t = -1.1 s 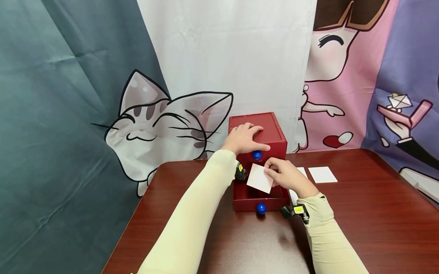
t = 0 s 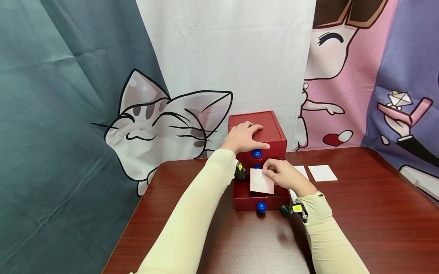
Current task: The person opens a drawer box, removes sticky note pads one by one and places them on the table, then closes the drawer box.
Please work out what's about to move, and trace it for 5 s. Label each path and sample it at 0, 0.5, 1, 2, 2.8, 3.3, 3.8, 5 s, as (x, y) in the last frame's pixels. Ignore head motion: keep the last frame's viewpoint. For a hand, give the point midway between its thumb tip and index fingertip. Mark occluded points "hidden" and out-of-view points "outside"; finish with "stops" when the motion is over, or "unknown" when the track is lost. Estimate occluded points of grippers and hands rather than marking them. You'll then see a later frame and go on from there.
pale pink sticky note pad: (261, 181) (258, 185) (261, 195) (256, 194) (265, 179) (310, 174) (335, 193) (330, 195)
right hand: (264, 173) (260, 177) (260, 179) (259, 197) (268, 173) (315, 168) (335, 183) (335, 186)

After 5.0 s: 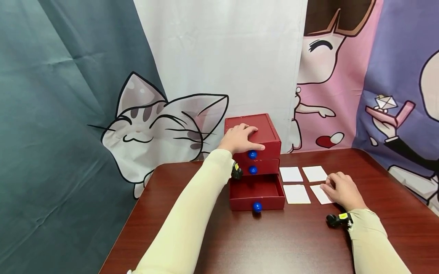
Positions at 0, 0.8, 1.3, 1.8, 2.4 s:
red drawer with blue knob: (257, 199) (257, 199) (258, 198) (256, 188) (254, 183)
right hand: (327, 186) (278, 184) (273, 182) (271, 178) (271, 174)

